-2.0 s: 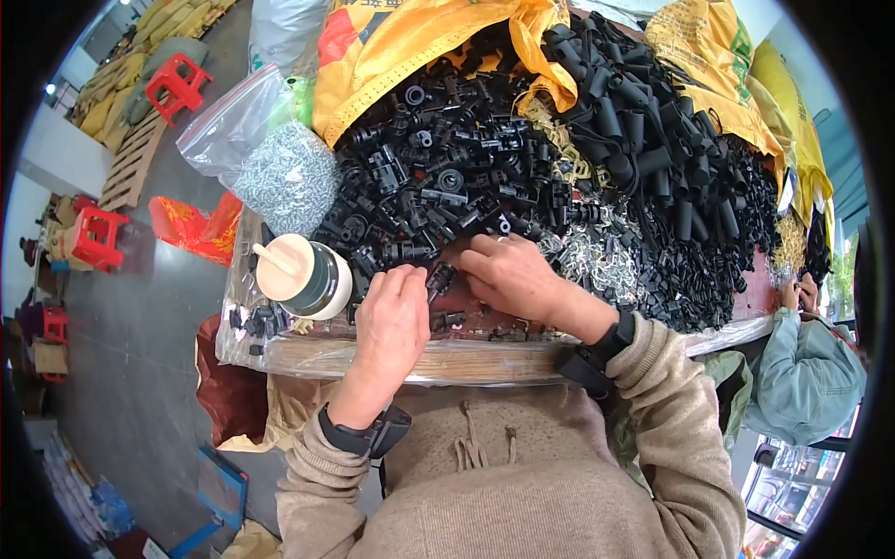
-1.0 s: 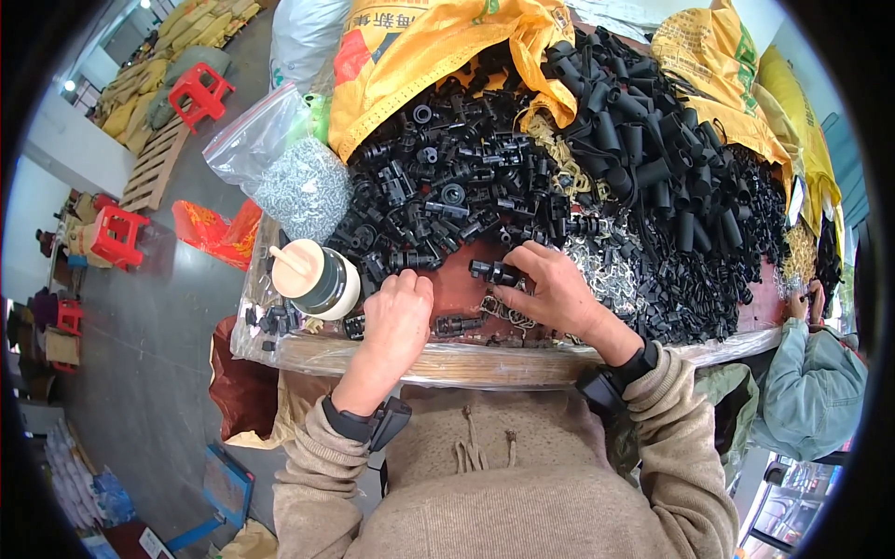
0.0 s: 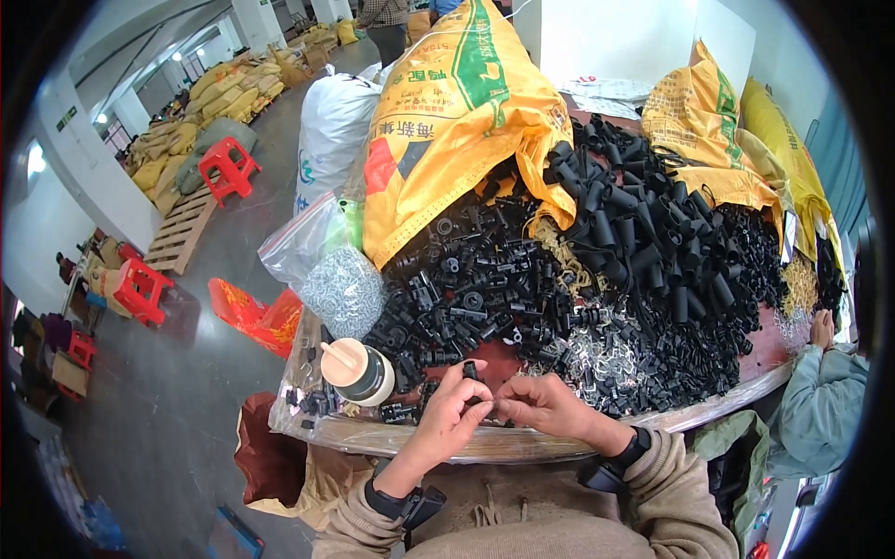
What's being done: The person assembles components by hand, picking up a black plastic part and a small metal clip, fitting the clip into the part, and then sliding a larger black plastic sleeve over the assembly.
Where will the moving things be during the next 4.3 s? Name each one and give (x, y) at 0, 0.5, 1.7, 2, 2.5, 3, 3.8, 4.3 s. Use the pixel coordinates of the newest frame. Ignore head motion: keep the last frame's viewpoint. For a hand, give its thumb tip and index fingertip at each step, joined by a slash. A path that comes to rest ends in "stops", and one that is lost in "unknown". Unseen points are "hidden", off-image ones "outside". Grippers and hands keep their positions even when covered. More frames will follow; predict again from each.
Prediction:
black plastic inner part: (471, 383) (486, 385) (518, 400) (520, 408) (522, 412) (480, 370) (508, 387) (516, 392)
left hand: (491, 405)/(490, 399) (500, 407)/(498, 400) (501, 407)/(516, 391) (506, 414)/(521, 401) (519, 422)/(529, 408) (472, 380)/(479, 366) (497, 396)/(509, 385) (504, 401)/(516, 389)
right hand: (502, 405)/(501, 406) (512, 404)/(511, 405) (529, 412)/(532, 407) (528, 418)/(531, 413) (529, 424)/(538, 419) (636, 393)/(641, 382) (624, 383)/(627, 376) (625, 361)/(628, 369)

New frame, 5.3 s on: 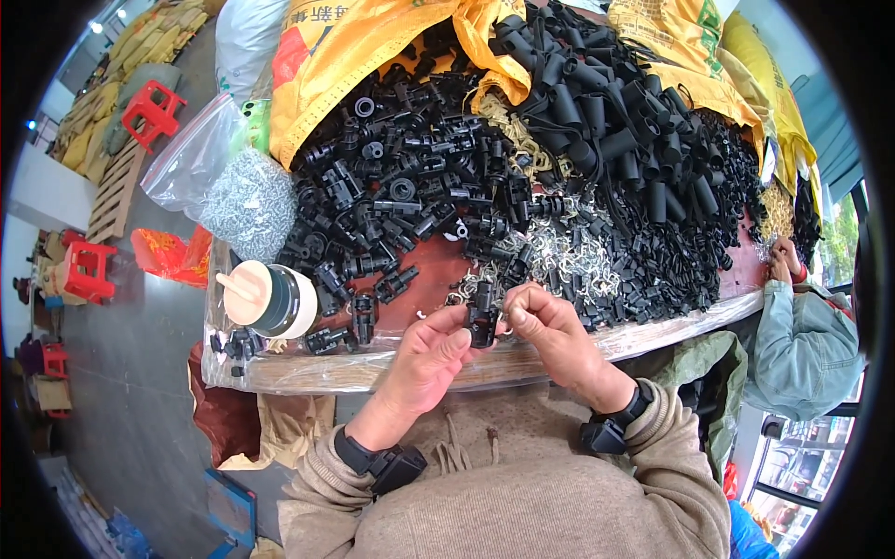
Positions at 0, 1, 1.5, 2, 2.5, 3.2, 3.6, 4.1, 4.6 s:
beige plastic latch: hidden hidden hidden hidden hidden (554, 226) (511, 300) (492, 310) (486, 323)
small metal clip: (506, 321) (489, 337) (489, 346) hidden hidden hidden hidden hidden hidden
left hand: (464, 335)/(486, 308) (466, 332)/(486, 312) (474, 333)/(492, 320) (484, 343)/(496, 328) (477, 336)/(490, 322) (476, 330)/(490, 316) stops
right hand: (512, 313)/(511, 324) (500, 335)/(509, 328) (505, 340)/(508, 331) (517, 339)/(535, 324) (542, 185)/(541, 174) (560, 206)/(558, 222) (514, 287)/(513, 291) (496, 298)/(501, 297) (492, 307)/(498, 305)

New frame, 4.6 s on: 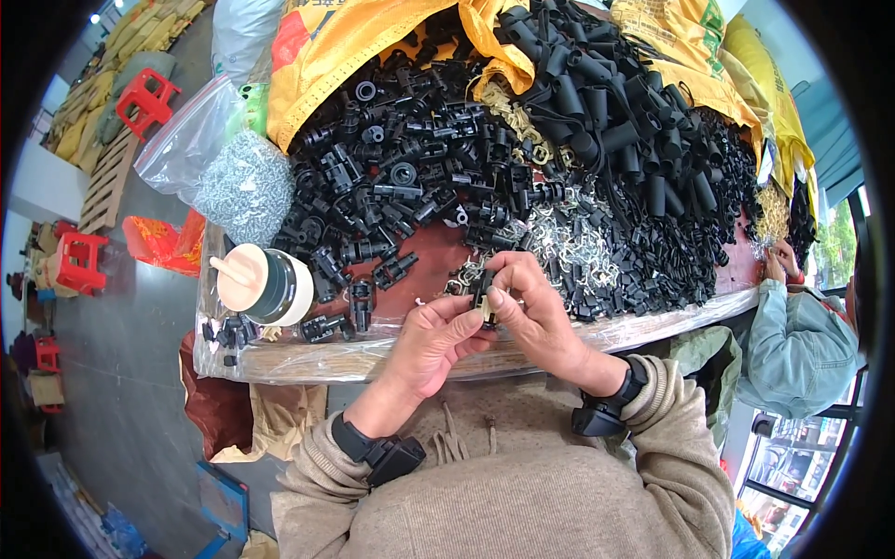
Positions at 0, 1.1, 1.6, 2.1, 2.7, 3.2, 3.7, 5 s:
black plastic inner part: (485, 298) (484, 297) (481, 299) (340, 354) (197, 319) (370, 317) (478, 319) (495, 330)
beige plastic latch: (485, 310) (486, 308) (485, 315) (342, 365) (204, 323) (375, 332) hidden hidden
small black plastic button: hidden (560, 275) (499, 311) hidden hidden (525, 289) (494, 309) (494, 326)
left hand: (473, 314)/(486, 300) (474, 311)/(488, 300) (471, 321)/(478, 297) (338, 375)/(341, 344) (196, 332)/(197, 319) (367, 341)/(364, 316) (472, 330)/(478, 312) (478, 317)/(495, 315)
right hand: (492, 294)/(498, 292) (562, 279)/(559, 263) (496, 326)/(495, 302) (540, 298)/(542, 278) (560, 274)/(553, 255) (529, 298)/(530, 280) (496, 325)/(500, 297) (499, 347)/(512, 317)

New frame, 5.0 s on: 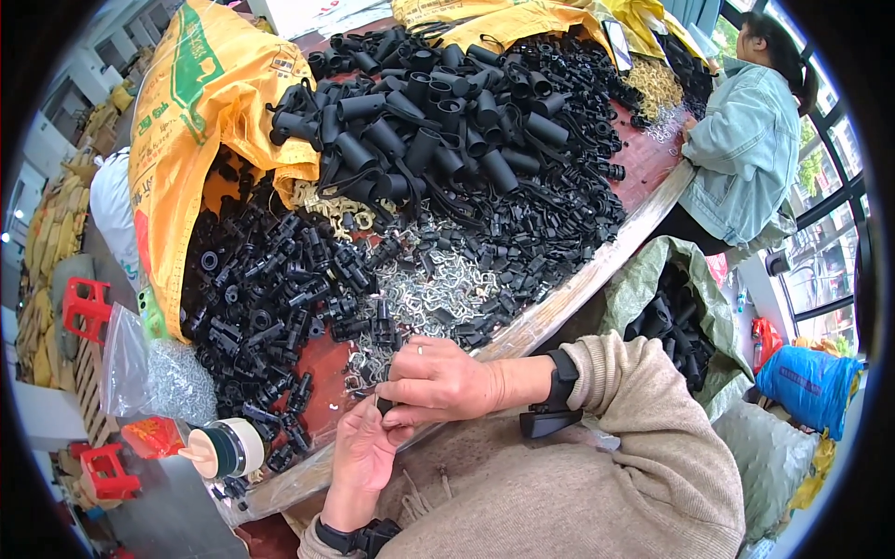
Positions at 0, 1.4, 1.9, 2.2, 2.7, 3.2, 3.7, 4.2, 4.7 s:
black plastic inner part: (386, 407) (388, 387) (398, 389) (386, 402) (395, 410) (399, 406) (399, 408) (399, 410) (386, 404)
black plastic sleeve: (547, 131) (497, 186) (415, 352) (409, 384) (419, 399) (423, 396) (427, 426) (419, 413) (414, 411)
beige plastic latch: hidden (383, 396) (388, 396) (386, 403) (395, 407) (400, 404) (398, 408) (396, 413) hidden
left hand: (365, 404)/(388, 390) (376, 399)/(385, 379) (389, 403)/(391, 377) (390, 409)/(391, 385) (400, 410)/(404, 390) (407, 406)/(412, 384) (413, 421)/(399, 375) (422, 425)/(404, 370) (413, 418)/(399, 368)
right hand: (396, 419)/(387, 393) (504, 204)/(503, 178) (429, 377)/(404, 332) (434, 402)/(410, 361) (444, 409)/(417, 393) (432, 424)/(408, 384) (453, 474)/(374, 426) (430, 449)/(378, 401) (416, 400)/(370, 378)

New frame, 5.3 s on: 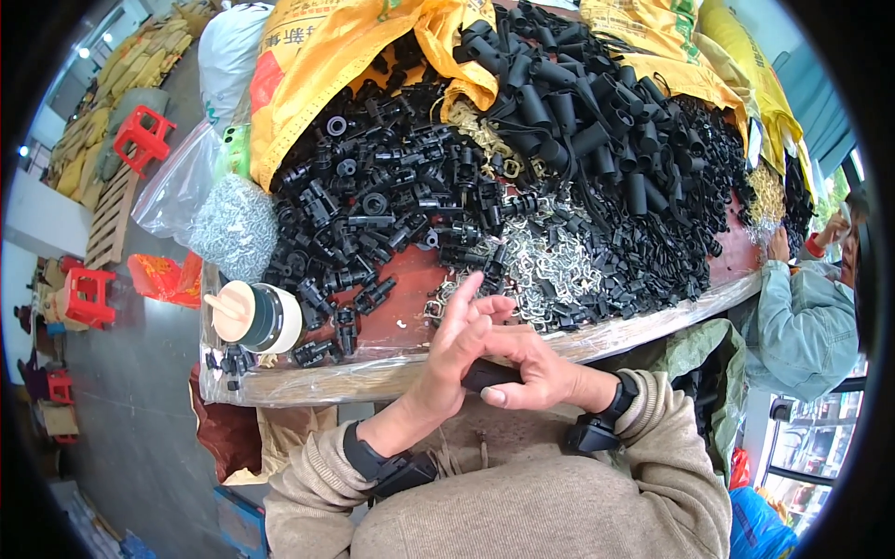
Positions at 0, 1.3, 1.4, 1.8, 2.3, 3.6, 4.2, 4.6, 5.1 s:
black plastic inner part: (373, 295) (408, 334) (412, 331) (420, 327) (441, 319) (455, 318) (459, 341) (461, 345) (458, 322)
left hand: (484, 320)/(482, 278) (397, 329)/(414, 308) (407, 335)/(418, 309) (431, 343)/(433, 316) (469, 324)/(458, 317) (484, 323)/(481, 319) (494, 348)/(485, 337) (494, 346)/(484, 339) (479, 335)/(483, 321)
right hand: (488, 395)/(474, 363) (536, 278)/(540, 270) (535, 277)/(538, 268) (531, 268)/(535, 258) (481, 308)/(478, 292) (522, 296)/(524, 283) (501, 333)/(499, 344) stops

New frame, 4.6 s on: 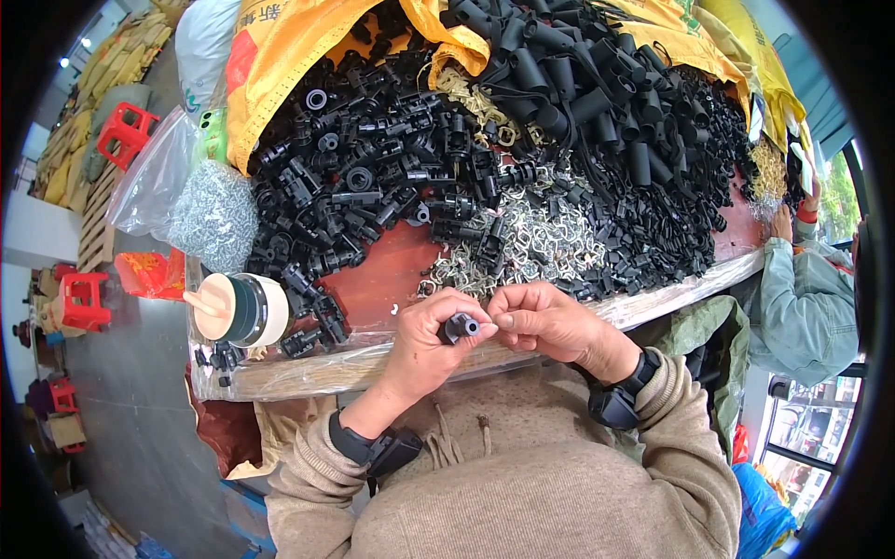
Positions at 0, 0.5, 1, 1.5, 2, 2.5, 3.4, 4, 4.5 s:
black plastic inner part: (459, 328) (455, 304) (488, 298) (488, 305) (483, 302) (478, 298) (468, 290) (474, 299) (479, 299)
small metal clip: hidden hidden hidden hidden hidden (548, 242) (486, 307) (479, 313) (477, 316)
left hand: (494, 328)/(483, 321) (478, 317)/(481, 302) (468, 312)/(483, 292) (482, 323)/(493, 306) (469, 315)/(483, 301) (464, 312)/(478, 299) (446, 307)/(467, 291) (456, 314)/(472, 294) (463, 313)/(479, 301)
right hand: (500, 316)/(497, 327) (497, 318)/(495, 327) (498, 323)/(496, 315) (498, 327)/(502, 323) (539, 258)/(544, 253) (551, 242)/(556, 244) (492, 306)/(492, 311) (490, 311)/(497, 307) (489, 317)/(493, 314)

